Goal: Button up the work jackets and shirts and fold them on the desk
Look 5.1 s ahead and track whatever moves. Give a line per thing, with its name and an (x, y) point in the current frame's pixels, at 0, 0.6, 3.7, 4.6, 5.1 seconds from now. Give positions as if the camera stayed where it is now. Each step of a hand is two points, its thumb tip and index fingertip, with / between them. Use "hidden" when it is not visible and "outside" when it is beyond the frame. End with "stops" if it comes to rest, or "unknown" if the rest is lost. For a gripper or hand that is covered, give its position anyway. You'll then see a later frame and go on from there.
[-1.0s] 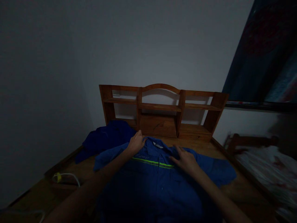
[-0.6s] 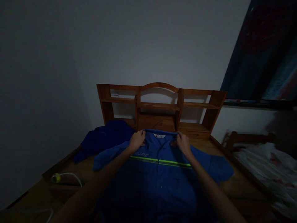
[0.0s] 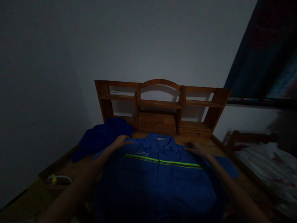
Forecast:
light blue short-sleeved work shirt: (159, 177) (159, 169) hidden (161, 161) (160, 162)
left hand: (133, 142)/(131, 139) (129, 126)/(128, 125) unknown
right hand: (185, 149)/(185, 144) (198, 136)/(197, 134) unknown

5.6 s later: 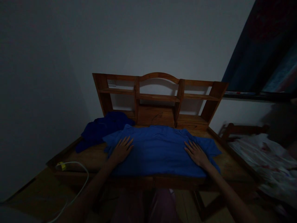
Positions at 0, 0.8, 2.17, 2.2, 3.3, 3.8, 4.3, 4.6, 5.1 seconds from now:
light blue short-sleeved work shirt: (160, 151) (160, 152) (161, 151) (160, 151) (127, 153) (128, 153) (130, 154) stops
left hand: (134, 146)/(135, 140) (120, 177)/(123, 162) (163, 158)/(164, 150) (163, 162)/(164, 152) unknown
right hand: (186, 151)/(185, 143) (197, 181)/(194, 164) (199, 150)/(197, 148) (200, 148)/(199, 147) (84, 182)/(97, 153) (153, 173)/(149, 163) (159, 172)/(156, 164) (161, 173)/(161, 164) (155, 173)/(150, 159)

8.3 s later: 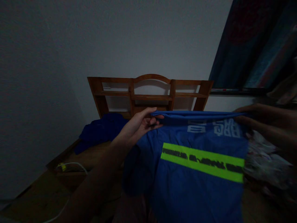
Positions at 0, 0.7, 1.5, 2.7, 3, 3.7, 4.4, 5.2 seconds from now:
light blue short-sleeved work shirt: (190, 167) (197, 144) (198, 145) (196, 145) (197, 145) (201, 145) stops
left hand: (156, 106)/(161, 114) (188, 153)/(186, 162) (177, 131)/(176, 131) (190, 154)/(184, 141) (189, 156)/(183, 141) (131, 127)/(134, 125) (111, 138)/(108, 129) (111, 137)/(108, 129)
right hand: (243, 118)/(238, 111) (238, 160)/(232, 161) (201, 147)/(200, 141) (212, 147)/(220, 141) (210, 152)/(206, 146) (187, 129)/(185, 127) (179, 133)/(178, 133) (178, 134)/(178, 133)

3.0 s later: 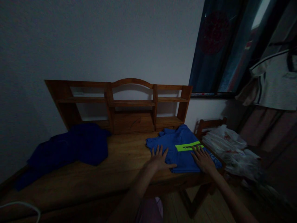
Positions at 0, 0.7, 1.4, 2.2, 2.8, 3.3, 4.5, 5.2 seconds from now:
dark blue work jacket: (71, 148) (71, 148) (71, 148) (71, 148) (71, 148) (71, 148) (81, 157) (94, 161)
left hand: (174, 166)/(167, 148) (105, 140)/(109, 137) (79, 156)/(74, 146) (78, 156)/(74, 146) (78, 156)/(74, 146) (77, 156)/(73, 148) (84, 153)/(85, 143) unknown
right hand: (195, 157)/(191, 151) (170, 136)/(168, 134) (162, 140)/(162, 140) (162, 141)/(162, 141) (161, 141)/(162, 140) (162, 140)/(162, 139) stops

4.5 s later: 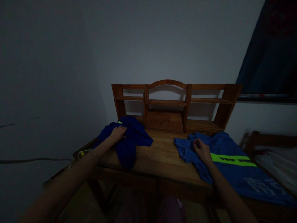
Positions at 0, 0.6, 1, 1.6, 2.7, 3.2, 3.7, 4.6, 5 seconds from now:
dark blue work jacket: (125, 139) (133, 143) (139, 147) (142, 146) hidden (143, 151) (142, 150) (151, 148) (153, 147)
right hand: (194, 144)/(194, 144) (195, 144)/(195, 144) (196, 144)/(195, 144) (195, 144)/(194, 143) (195, 144)/(194, 143) (195, 144)/(194, 143) (195, 145)/(193, 144) (180, 160)/(190, 141) (184, 160)/(194, 143)

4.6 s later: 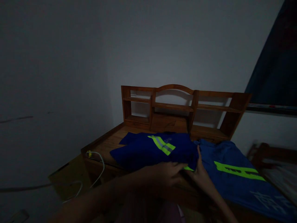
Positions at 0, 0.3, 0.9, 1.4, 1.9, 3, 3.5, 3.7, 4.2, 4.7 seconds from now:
dark blue work jacket: (158, 151) (160, 150) (159, 156) (158, 162) (160, 171) (165, 180) (177, 191) (174, 191) (171, 189) (165, 185)
left hand: (183, 180)/(190, 164) (162, 154)/(158, 134) (159, 184)/(169, 178) (153, 156)/(149, 143) (161, 165)/(165, 158) (184, 156)/(186, 148) (155, 128)/(157, 128) (149, 133)/(149, 132) (186, 168)/(186, 152) (177, 146)/(176, 141)
right hand: (185, 165)/(196, 147) (190, 165)/(201, 150) (197, 174)/(201, 158) (194, 177)/(194, 168) (208, 205)/(207, 195) (207, 199)/(201, 187) unknown

